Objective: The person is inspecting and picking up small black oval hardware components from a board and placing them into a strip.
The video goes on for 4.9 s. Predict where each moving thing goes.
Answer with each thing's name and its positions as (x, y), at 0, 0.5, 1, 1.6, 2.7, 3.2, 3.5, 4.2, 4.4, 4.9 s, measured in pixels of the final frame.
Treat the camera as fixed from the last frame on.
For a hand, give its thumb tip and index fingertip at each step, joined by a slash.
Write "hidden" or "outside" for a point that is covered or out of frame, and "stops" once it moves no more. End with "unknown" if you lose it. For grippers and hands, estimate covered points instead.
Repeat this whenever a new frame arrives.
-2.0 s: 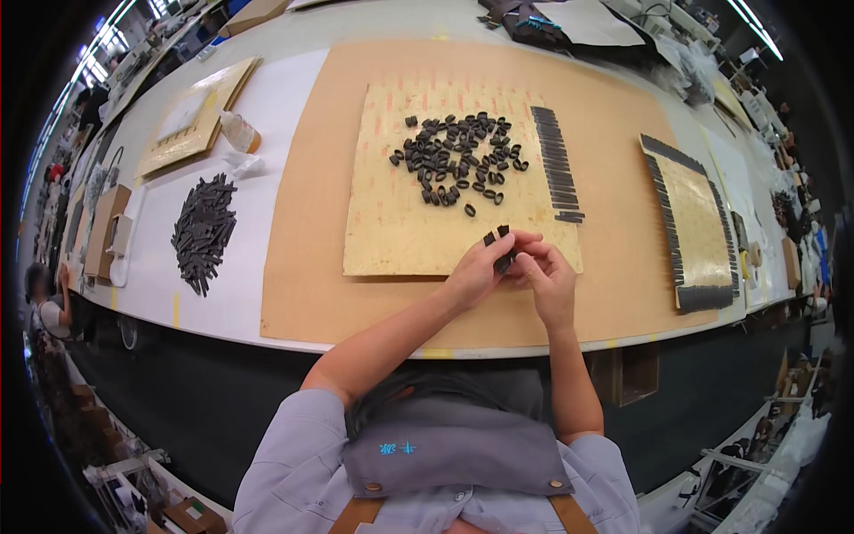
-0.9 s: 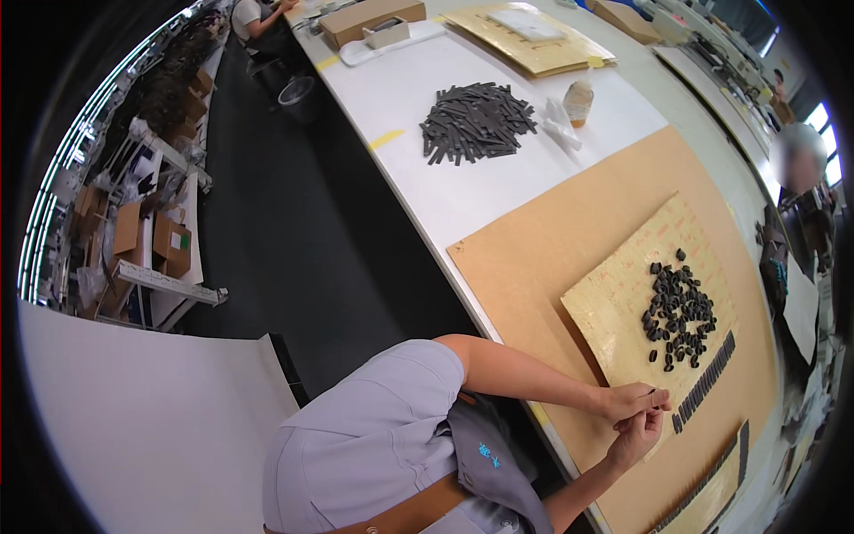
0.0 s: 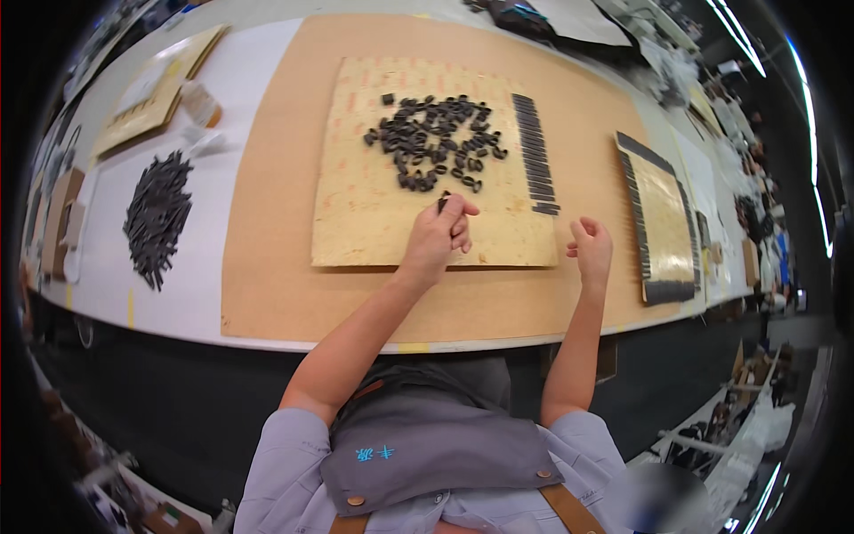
bundle of black strips: (443, 204) (460, 221) (463, 218) (463, 221) (472, 230) (473, 231) (467, 224) (468, 224) (471, 226) (457, 227)
small bunch of black strips: (544, 207) (552, 217) (553, 202) (565, 202) (486, 225) (492, 227) (493, 221) (495, 229) hidden hidden
left hand: (458, 195)/(474, 212) (476, 213)/(488, 226) (479, 212)/(489, 225) (478, 214)/(488, 228) (486, 220)/(494, 215) (484, 223)/(490, 215) (480, 216)/(486, 220) (482, 217)/(486, 223) (488, 221)/(491, 226) (469, 209)/(477, 221)
right hand: (574, 223)/(576, 222) (562, 216)/(562, 219) (563, 196)/(563, 199) (571, 199)/(568, 200) (489, 232)/(491, 234) (487, 235)/(489, 239) (489, 229)/(495, 232) (490, 235)/(495, 237) (487, 235)/(495, 236) (503, 222)/(506, 224)

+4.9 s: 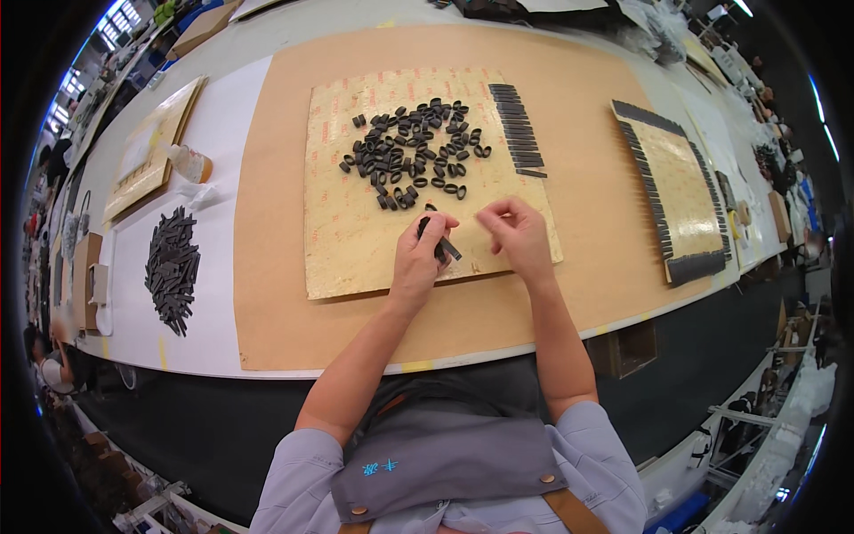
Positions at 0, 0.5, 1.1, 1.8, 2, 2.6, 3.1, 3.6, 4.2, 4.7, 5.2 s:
bundle of black strips: (434, 238) (443, 233) (447, 248) (397, 277) (364, 310) (383, 313) (346, 300) (406, 329) stops
small bunch of black strips: (527, 159) (530, 158) (449, 242) hidden hidden hidden hidden hidden hidden hidden hidden
short black strip: hidden hidden hidden (484, 260) (486, 275) (456, 302) (444, 314) (437, 320) (438, 332) (438, 336) (447, 332)
left hand: (440, 217)/(454, 227) (455, 220)/(468, 231) (447, 218)/(465, 225) (412, 258)/(426, 253) (382, 299)/(396, 295) (401, 305)/(414, 306) (360, 283)/(366, 297) (430, 323)/(434, 324) (430, 332)/(430, 339) stops
right hand: (483, 221)/(488, 222) (540, 153)/(540, 161) (478, 238)/(483, 231) (489, 269)/(494, 269) (491, 285)/(495, 284) (468, 304)/(467, 301) (458, 311)/(457, 308) (446, 316)/(448, 314) (444, 330)/(446, 326) (442, 334)/(445, 331) (456, 332)/(454, 327)

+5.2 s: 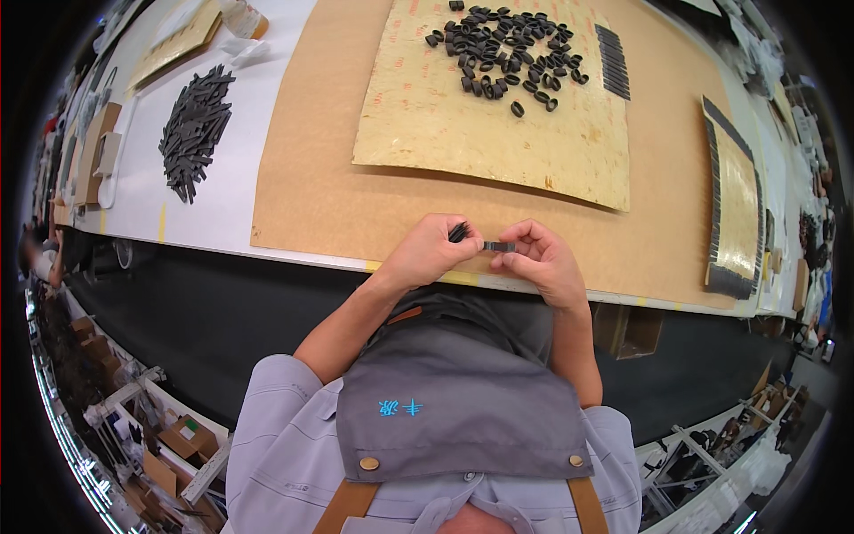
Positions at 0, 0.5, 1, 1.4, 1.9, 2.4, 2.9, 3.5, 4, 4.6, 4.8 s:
bundle of black strips: (458, 232) (465, 236) (463, 233) (463, 233) (465, 236) (460, 241) (472, 234) (475, 199) (452, 193) (450, 186) (445, 186)
left hand: (481, 241)/(473, 249) (483, 243)/(475, 250) (482, 241)/(474, 248) (480, 242)/(473, 250) (483, 245)/(476, 251) (484, 254)/(483, 244) (491, 250)/(491, 236) (493, 210)/(500, 214) (466, 185)/(486, 182) (468, 179)/(479, 190) (468, 182)/(474, 195)

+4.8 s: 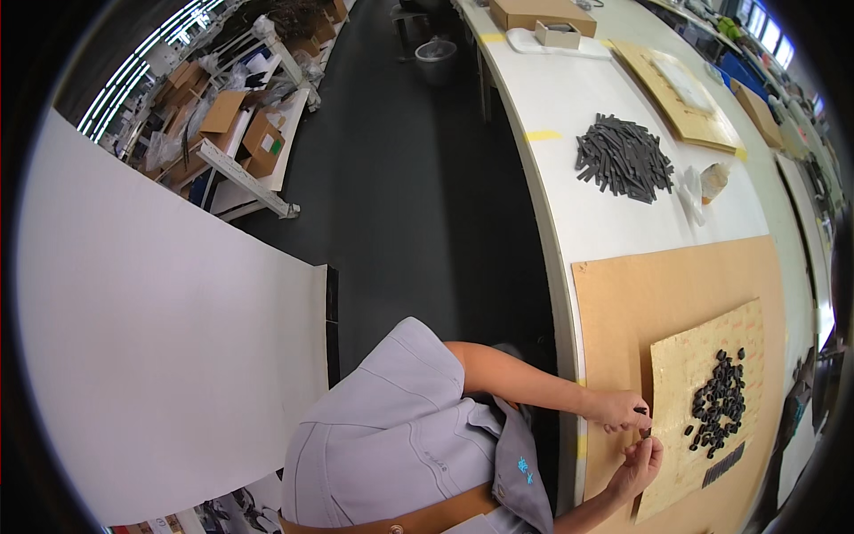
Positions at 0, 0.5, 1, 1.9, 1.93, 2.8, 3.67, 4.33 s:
bundle of black strips: (640, 410) (622, 428) (622, 429) stops
short black strip: (646, 433) (632, 443) (618, 454) (614, 455) stops
left hand: (649, 426)/(637, 431) (625, 442)/(619, 439) (620, 451)/(613, 447) (617, 447)/(609, 444) stops
right hand: (650, 439)/(647, 438) (629, 447)/(625, 446) (619, 460)/(619, 459) (616, 465)/(618, 458) (616, 465)/(618, 458) (616, 455)/(616, 457) (613, 452)/(614, 454) (611, 456)/(600, 461)

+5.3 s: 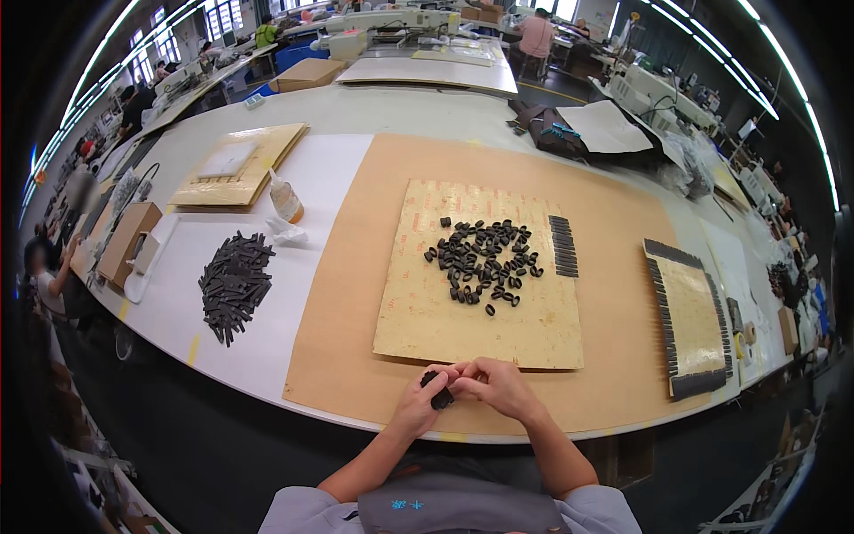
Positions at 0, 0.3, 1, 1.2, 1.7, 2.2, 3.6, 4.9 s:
bundle of black strips: (436, 390) (450, 384) (446, 386) (448, 386) (451, 392) (454, 392) stops
short black strip: hidden hidden (473, 385) (474, 390) (476, 400) (475, 402) (485, 400) (476, 402)
left hand: (441, 374)/(453, 374) (461, 374)/(470, 369) (466, 386)/(471, 387) (474, 391)/(467, 392) (472, 399)/(468, 404) stops
right hand: (465, 376)/(470, 370) (467, 380)/(471, 382) (483, 383)/(482, 383) (483, 389)/(481, 386) (483, 397)/(480, 397) (481, 401)/(479, 399) (496, 399)/(493, 394) unknown

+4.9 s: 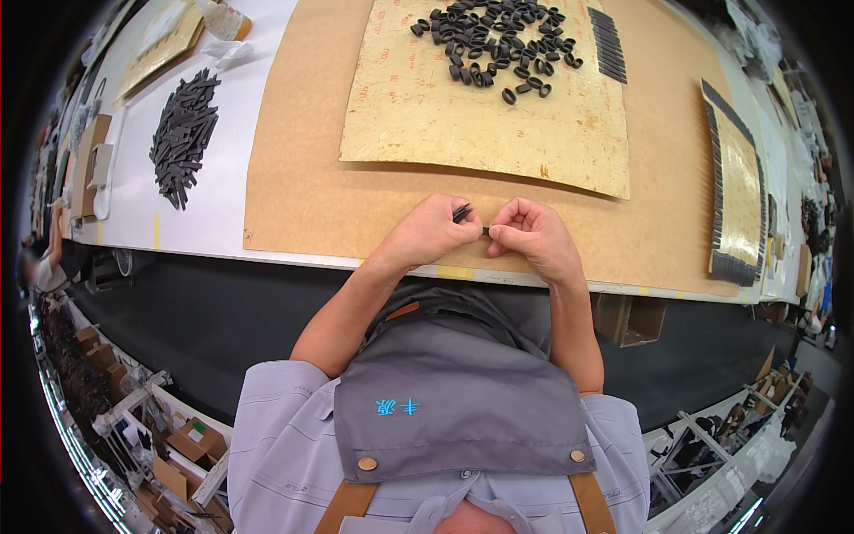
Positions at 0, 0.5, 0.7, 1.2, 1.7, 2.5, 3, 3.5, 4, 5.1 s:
bundle of black strips: (462, 212) (458, 221) (459, 220) (452, 221) (452, 231) (476, 197) (461, 189) (459, 205) (454, 214) (462, 213)
short black strip: hidden hidden hidden hidden hidden hidden (498, 189) (493, 209) (488, 230) (489, 230)
left hand: (476, 230)/(469, 236) (476, 237)/(470, 242) (475, 235)/(470, 240) (476, 238)/(466, 239) (475, 249)/(465, 246) (492, 193)/(508, 190) (481, 183)/(492, 194) (490, 209)/(486, 213) (483, 226)/(476, 234) (483, 226)/(474, 233)

